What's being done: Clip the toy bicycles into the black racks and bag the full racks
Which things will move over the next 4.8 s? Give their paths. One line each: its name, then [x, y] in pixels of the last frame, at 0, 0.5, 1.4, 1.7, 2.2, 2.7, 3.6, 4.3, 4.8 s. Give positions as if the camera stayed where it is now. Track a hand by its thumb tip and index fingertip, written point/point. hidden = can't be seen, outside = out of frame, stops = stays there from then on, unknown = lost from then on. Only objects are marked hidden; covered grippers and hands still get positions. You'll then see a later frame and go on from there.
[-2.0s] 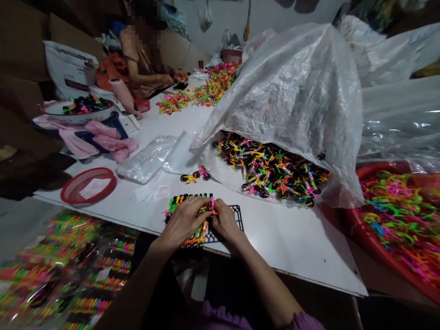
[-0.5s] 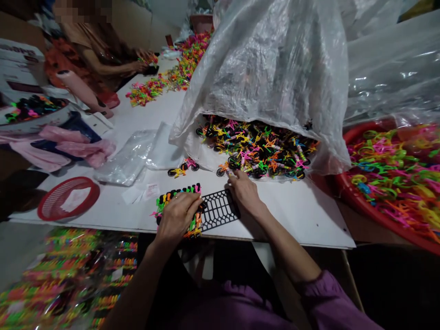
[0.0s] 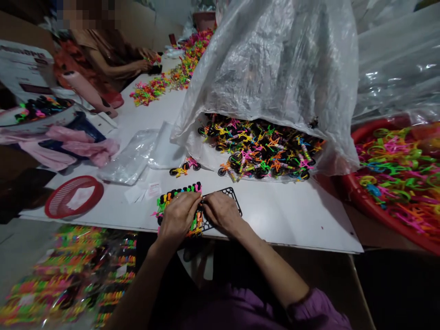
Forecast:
black plastic rack: [201, 210] [201, 210] [197, 216] [194, 220] [191, 217] [192, 216] [183, 217] [190, 220] [190, 218]
orange and yellow toy bicycle: [228, 168] [228, 168] [218, 174] [219, 210] [199, 224] [198, 216] hidden hidden hidden
pink and yellow toy bicycle: hidden hidden hidden hidden hidden [234, 164] [220, 169] [212, 187] [195, 201]
left hand: [199, 201]/[203, 195] [196, 200]/[202, 195] [197, 201]/[199, 199] [190, 202]/[193, 197] [202, 236]/[205, 227] [197, 232]/[203, 225] [186, 204]/[186, 197] [192, 204]/[197, 203] [201, 204]/[199, 197]
right hand: [205, 206]/[203, 203] [209, 204]/[204, 201] [219, 191]/[221, 189] [208, 216]/[210, 214] [209, 229]/[204, 224] [240, 174]/[236, 174] [233, 178]/[229, 177] [214, 195]/[214, 192] [204, 205]/[198, 200]

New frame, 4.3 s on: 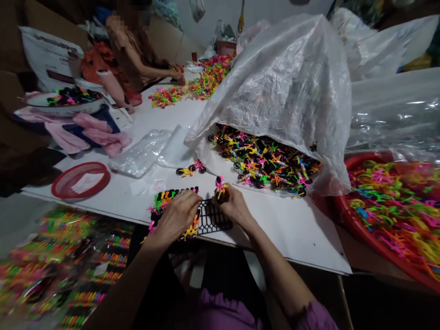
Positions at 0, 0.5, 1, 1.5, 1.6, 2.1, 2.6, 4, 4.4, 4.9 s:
black plastic rack: [194, 217] [195, 215] [199, 216] [200, 210] [199, 211] [198, 216] [196, 221] [193, 204] [193, 205] [195, 211]
pink and yellow toy bicycle: [221, 189] [204, 199] [211, 194] [204, 186] stops
orange toy bicycle with pink handlebars: hidden hidden hidden [247, 175] [247, 175] [213, 179] [206, 179] [210, 205] [204, 209] [205, 212]
left hand: [198, 202]/[202, 203] [206, 204]/[205, 197] [207, 203]/[210, 199] [205, 201]/[208, 199] [205, 201]/[207, 199] [204, 203]/[207, 202] [201, 207]/[206, 206] [202, 218]/[207, 212] [203, 219]/[208, 215] [201, 224]/[207, 219]
right hand: [218, 199]/[217, 196] [206, 207]/[201, 202] [208, 206]/[206, 203] [253, 170]/[248, 166] [259, 164]/[254, 162] [219, 187]/[217, 187] [214, 181]/[214, 180] [208, 216]/[206, 212] [206, 219]/[204, 216] [228, 167]/[226, 169]

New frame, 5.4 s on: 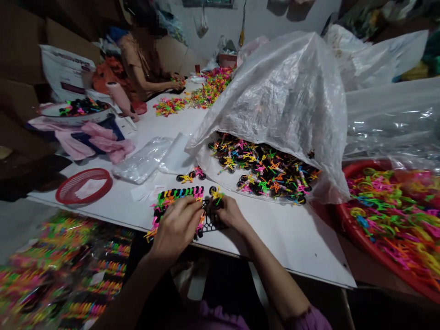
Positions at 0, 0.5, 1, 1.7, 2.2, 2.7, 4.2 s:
black plastic rack: [192, 215] [191, 219] [185, 222] [186, 211] [185, 205] [184, 215] [191, 212]
yellow and green toy bicycle: [215, 196] [207, 201] [200, 196] hidden hidden hidden hidden
left hand: [202, 212]/[205, 206] [211, 206]/[210, 198] [210, 203]/[212, 203] [203, 202]/[206, 202] [208, 197]/[211, 196] [199, 199]/[207, 198] [204, 191]/[203, 194]
right hand: [216, 205]/[213, 203] [212, 208]/[205, 204] [208, 207]/[204, 204] unknown

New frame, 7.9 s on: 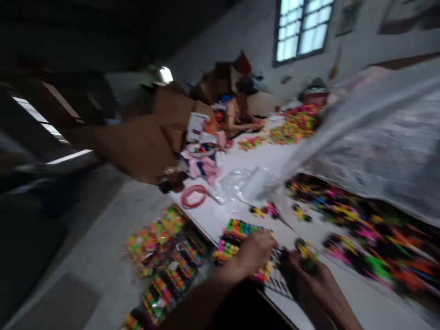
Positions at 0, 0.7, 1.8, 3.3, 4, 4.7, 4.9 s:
black plastic rack: [253, 259] [260, 257] [264, 243] [259, 246] [259, 246] [261, 246] [258, 244]
yellow toy bicycle: [306, 254] [284, 248] [283, 226] [283, 226] hidden hidden hidden
yellow and green toy bicycle: [301, 214] [301, 214] hidden [276, 253] hidden hidden hidden
yellow and orange toy bicycle: hidden hidden hidden [319, 250] [296, 243] [285, 236] [283, 234]
left hand: [271, 250]/[276, 252] [282, 256]/[283, 244] [277, 236]/[281, 235] [276, 268]/[281, 264] [281, 236]/[282, 234] [286, 242]/[285, 233] [287, 242]/[287, 236]
right hand: [291, 261]/[288, 259] [280, 257]/[273, 251] unknown

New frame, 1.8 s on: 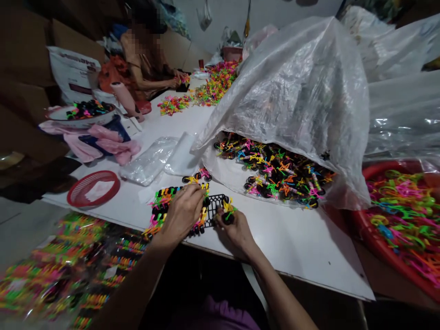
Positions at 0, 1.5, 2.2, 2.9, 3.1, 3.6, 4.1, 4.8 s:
black plastic rack: [192, 212] [188, 216] [189, 216] [190, 216] [187, 215] [186, 221] stops
yellow and orange toy bicycle: hidden [239, 195] [222, 197] [212, 196] [211, 195] [209, 195] hidden hidden
green and orange toy bicycle: hidden hidden hidden hidden hidden hidden [234, 194] [226, 212]
left hand: [204, 200]/[208, 197] [206, 228]/[210, 221] [208, 198]/[210, 195] [213, 201]/[213, 193] [214, 201]/[215, 194] [212, 204]/[212, 206] [210, 198]/[209, 200] [208, 205]/[211, 200]

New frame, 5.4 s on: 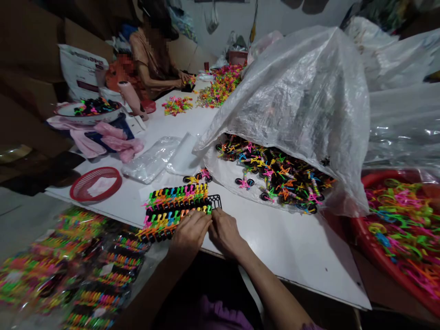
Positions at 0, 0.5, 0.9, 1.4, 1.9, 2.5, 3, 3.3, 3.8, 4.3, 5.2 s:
black plastic rack: [183, 213] [186, 217] [185, 221] [185, 221] [189, 220] [189, 217] [187, 219] [188, 216] [186, 218] stops
pink toy bicycle: [244, 182] [244, 181] [245, 183] [246, 183] [222, 197] [218, 192] [218, 192] [218, 192] [218, 192] hidden hidden
green and pink toy bicycle: hidden hidden hidden hidden hidden hidden [237, 198] [241, 202] [240, 193] [228, 215] hidden
pink and green toy bicycle: hidden hidden hidden hidden hidden hidden [247, 186] [247, 186] [247, 186] [247, 186] [229, 181]
left hand: [210, 222]/[214, 219] [213, 198]/[214, 200] [209, 202]/[214, 203] [210, 202]/[215, 203] [221, 204]/[219, 196] [219, 203]/[219, 202] [218, 201]/[218, 199] [218, 198]/[218, 200] [216, 198]/[215, 200] [212, 195]/[214, 195] [217, 211]/[219, 206]
right hand: [209, 222]/[209, 222] [248, 175]/[244, 177] [246, 186]/[243, 184] [253, 179]/[248, 178] [220, 206]/[215, 200] [243, 196]/[240, 189] [238, 213]/[236, 214] [246, 214]/[247, 211] [245, 199]/[244, 202] [218, 220]/[218, 220] [237, 185]/[233, 182]

